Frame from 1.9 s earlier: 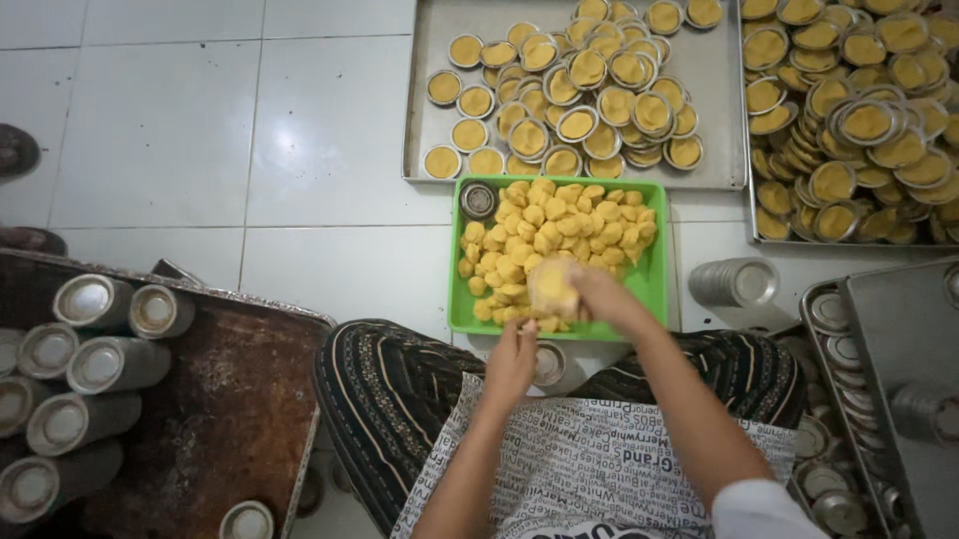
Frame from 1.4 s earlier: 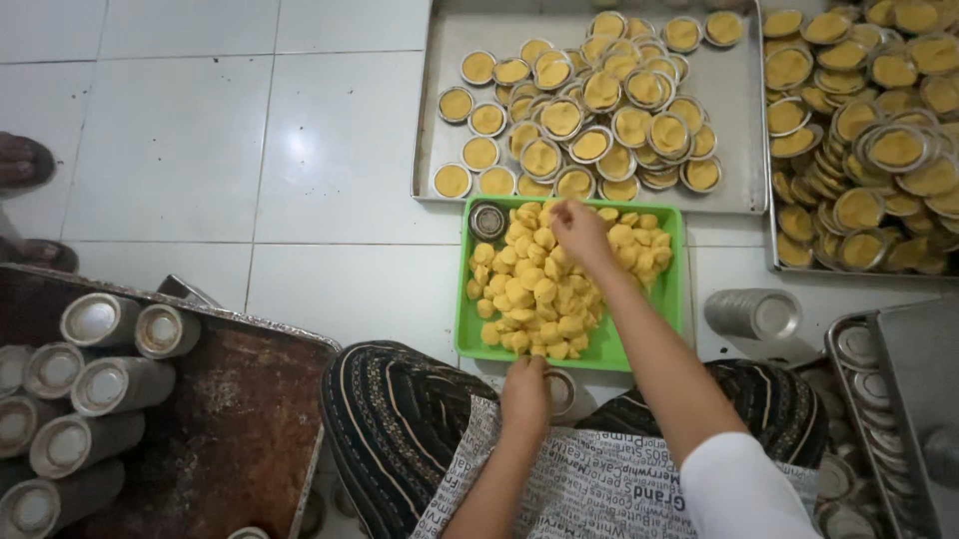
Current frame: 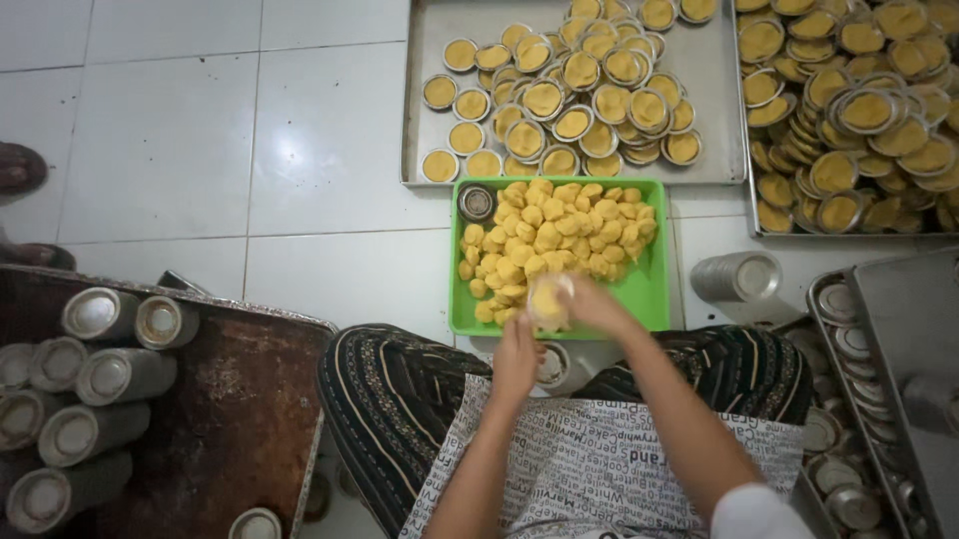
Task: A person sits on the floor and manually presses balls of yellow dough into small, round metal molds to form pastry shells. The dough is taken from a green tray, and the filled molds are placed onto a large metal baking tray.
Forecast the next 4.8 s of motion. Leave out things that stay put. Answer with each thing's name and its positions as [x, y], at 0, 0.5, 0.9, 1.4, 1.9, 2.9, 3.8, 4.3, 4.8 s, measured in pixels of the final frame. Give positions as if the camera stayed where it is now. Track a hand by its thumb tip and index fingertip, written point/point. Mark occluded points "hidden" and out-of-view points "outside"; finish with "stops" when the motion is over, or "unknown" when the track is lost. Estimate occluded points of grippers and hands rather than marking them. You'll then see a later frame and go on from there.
small round metal mold: [550, 299] [567, 159] [567, 159] [567, 159] [567, 159] hidden hidden hidden hidden
small round metal mold: hidden hidden [530, 315] [555, 331] [568, 252] [568, 161] stops
yellow dough ball: hidden hidden hidden hidden hidden [572, 294] [570, 330] [566, 330] [543, 331]
left hand: [524, 315]/[523, 319] [534, 352]/[533, 342] [522, 320]/[519, 327] [543, 316]/[551, 318] [548, 332]/[538, 318] [532, 347]/[526, 346] [532, 332]/[531, 330] [534, 333]/[528, 330] [548, 322]/[535, 323]
right hand: [549, 294]/[546, 289] [551, 200]/[555, 194] [549, 291]/[566, 285] [546, 330]/[552, 339] [579, 246]/[584, 248] [564, 298]/[575, 290] [568, 336]/[580, 313] [561, 336]/[575, 317] [590, 320]/[587, 312]

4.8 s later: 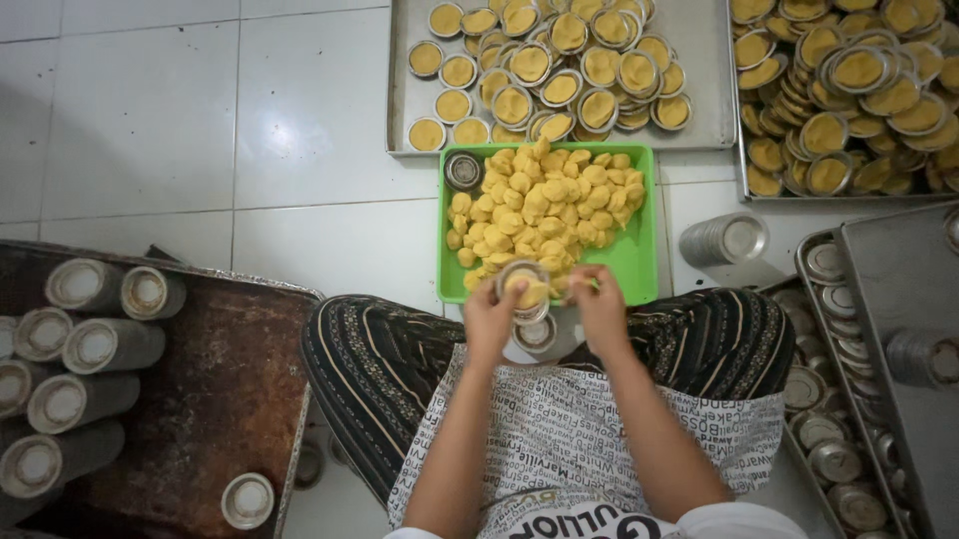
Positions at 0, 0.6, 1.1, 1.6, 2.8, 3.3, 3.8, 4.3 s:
small round metal mold: [523, 286] [542, 289] [595, 90] [565, 60] [565, 60] [565, 60] hidden hidden
dark round metal mold: [463, 171] [463, 171] [463, 171] [462, 172] [506, 175] [516, 169] [560, 60] [560, 60]
yellow dough ball: [524, 289] [543, 290] [595, 90] [565, 60] [565, 60] [565, 60] hidden hidden
left hand: [532, 284]/[519, 286] [528, 271]/[535, 261] [510, 225]/[500, 221] [467, 174]/[441, 171] [509, 164]/[506, 162] [497, 160]/[497, 174] [503, 183]/[508, 179] [516, 201]/[499, 189]
right hand: [574, 283]/[571, 274] [554, 278]/[553, 289] [577, 106]/[580, 110] [562, 98]/[562, 108] [507, 162]/[506, 179] [537, 157]/[536, 162] [527, 148]/[531, 135] [616, 195]/[644, 177]

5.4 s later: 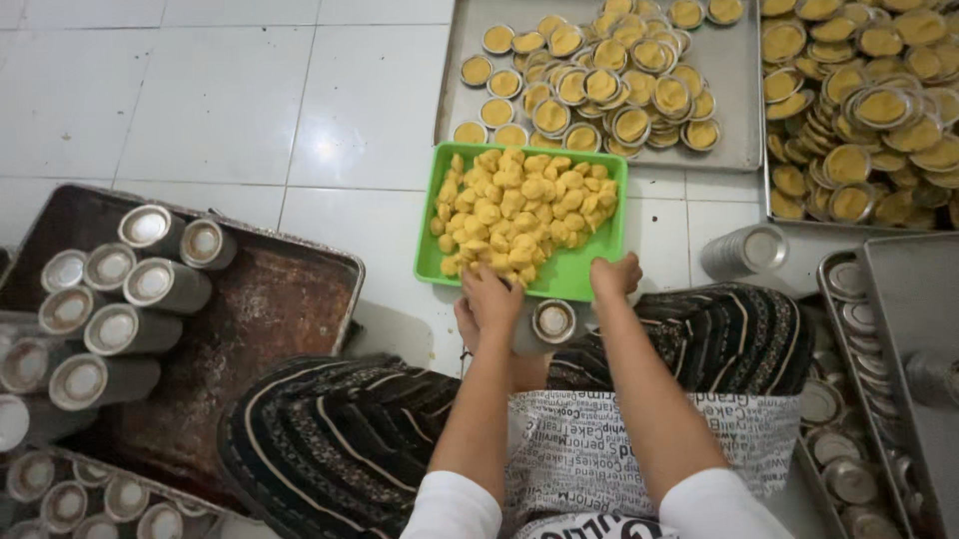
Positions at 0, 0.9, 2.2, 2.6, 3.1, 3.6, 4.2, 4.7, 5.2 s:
green plastic tray: [523, 222] [520, 216] [520, 216] [517, 215] [507, 215] [492, 213] [465, 202] stops
dark rusty baking tray: [168, 347] [168, 347] [168, 347] [168, 347] [175, 356] [158, 327] [179, 289] stops
tall stack of metal molds: [746, 252] [746, 252] [746, 252] [746, 252] [746, 252] [746, 252] [746, 252] [692, 236] [588, 231]
short stack of tarnished metal molds: [553, 322] [521, 314] [505, 314] [499, 320] [499, 320] [499, 320] [495, 314] [492, 309] [493, 304]
left hand: [516, 283]/[480, 263] [520, 319]/[507, 278] [481, 265]/[458, 266] [320, 256]/[318, 235] [353, 275]/[327, 266] [323, 260]/[316, 245] [521, 281]/[499, 266] [514, 289]/[487, 290] [524, 290]/[499, 288]
right hand: [599, 261]/[628, 254] [520, 300]/[530, 280] [522, 267]/[530, 267] [589, 239]/[600, 231] [604, 250]/[602, 230] [586, 253]/[596, 228] [692, 175]/[718, 161] [693, 190]/[701, 212] [578, 184]/[583, 214]

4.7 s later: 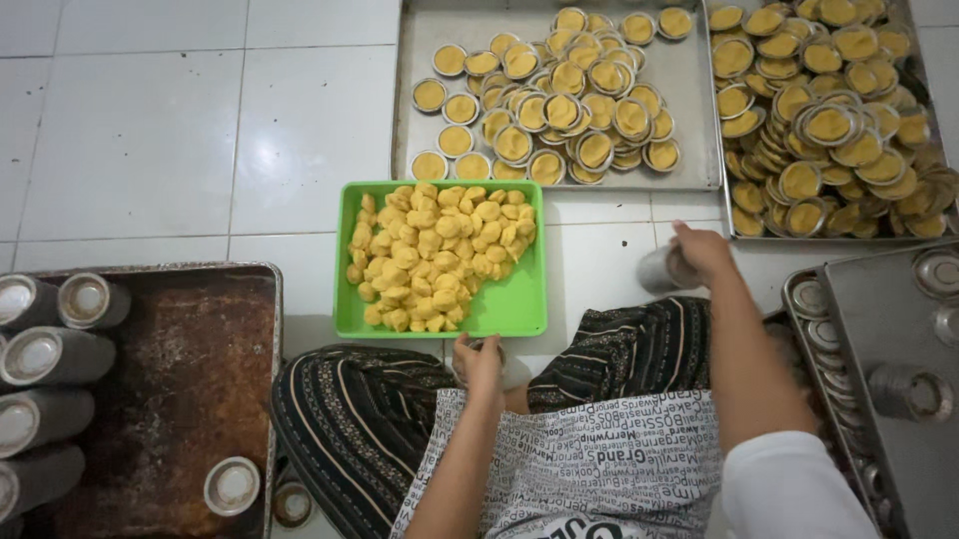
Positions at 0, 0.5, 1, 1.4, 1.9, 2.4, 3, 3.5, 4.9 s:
green plastic tray: [442, 259] [442, 259] [442, 259] [442, 259] [442, 259] [442, 259] [436, 267] [420, 300] [425, 246]
silver baking tray of filled molds: [554, 90] [554, 90] [554, 90] [554, 90] [554, 90] [548, 110] [554, 116] [538, 114] [646, 150]
tall stack of metal molds: [670, 268] [570, 276] [568, 278] [565, 307] [568, 300] [569, 286] [570, 312] stops
short stack of tarnished metal molds: [477, 364] [478, 361] [495, 358] [493, 358] [501, 355] stops
left hand: [496, 335]/[467, 335] [507, 335]/[479, 332] [495, 346]/[479, 330] [501, 339]/[493, 329] [569, 328]/[564, 291] [576, 317]/[563, 283] [521, 336]/[529, 306] [524, 346]/[522, 323] [535, 264]/[522, 244]
right hand: [669, 223]/[676, 241] [557, 229]/[562, 255] [554, 261]/[567, 254] [557, 291]/[570, 284] [633, 210]/[650, 174] [629, 227]/[627, 229] [607, 242]/[624, 243] [540, 230]/[563, 241] [580, 309]/[591, 302]

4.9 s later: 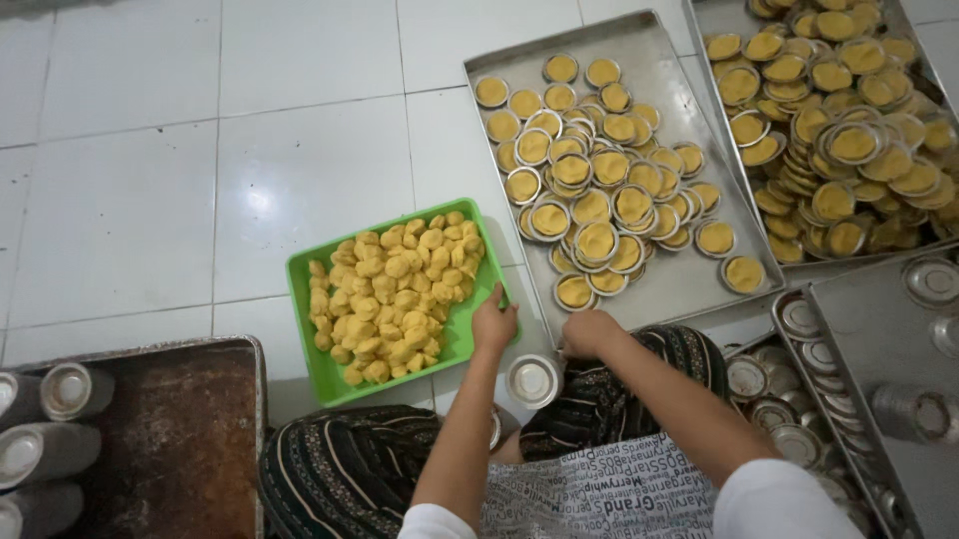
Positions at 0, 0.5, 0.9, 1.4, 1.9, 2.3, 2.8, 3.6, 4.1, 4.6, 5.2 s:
green plastic tray: [402, 299] [426, 298] [423, 302] [423, 302] [423, 302] [429, 300] [419, 309] stops
tall stack of metal molds: [533, 383] [533, 383] [512, 403] [500, 401] [490, 397] [494, 409] [502, 414] stops
short stack of tarnished metal molds: [490, 428] [490, 428] [475, 426] [470, 426] [435, 411] stops
small round metal mold: hidden hidden hidden hidden hidden hidden hidden [483, 391] [492, 409] [550, 311] [548, 309]
left hand: [514, 307]/[500, 286] [533, 290]/[529, 288] [473, 401]/[467, 382] [470, 419]/[451, 400] [484, 402]/[468, 379] [471, 405]/[473, 383] [474, 403]/[468, 398] [462, 394]/[461, 378] [474, 402]/[485, 380] [480, 387]/[479, 364] [472, 387]/[461, 392]
right hand: [563, 349]/[575, 340] [572, 360]/[574, 354] [505, 380]/[515, 360] [500, 380]/[507, 366] [481, 404]/[496, 374] [535, 368]/[532, 359] [483, 290]/[473, 271] [479, 385]/[482, 387] [486, 389]/[484, 384] [557, 315]/[573, 291] [493, 315]/[491, 307]

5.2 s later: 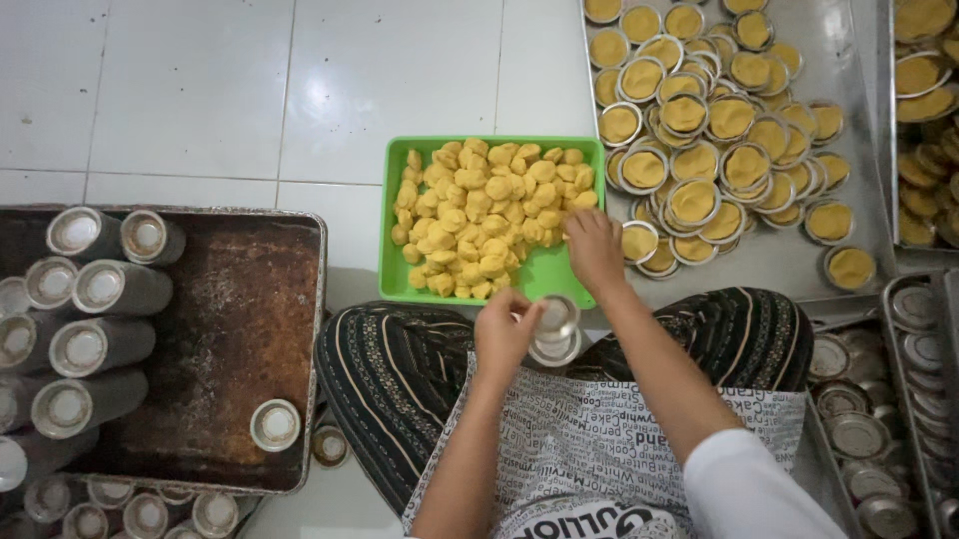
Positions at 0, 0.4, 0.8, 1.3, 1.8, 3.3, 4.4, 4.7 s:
small round metal mold: [554, 316] [539, 287] [557, 313] [636, 233] [637, 204] hidden hidden hidden
yellow dough ball: hidden hidden hidden hidden hidden hidden [575, 297] [561, 311]
left hand: [543, 307]/[530, 310] [535, 287]/[524, 283] [570, 319]/[553, 293] [556, 323]/[559, 308] [548, 324]/[543, 316] [553, 323]/[556, 312] [539, 326]/[536, 322] [563, 330]/[550, 316]
right hand: [569, 241]/[569, 232] [545, 293]/[550, 280] [552, 293]/[548, 293] [631, 240]/[645, 229] [584, 218]/[578, 209] [644, 238]/[660, 219] [573, 303]/[581, 285] [550, 326]/[563, 306]

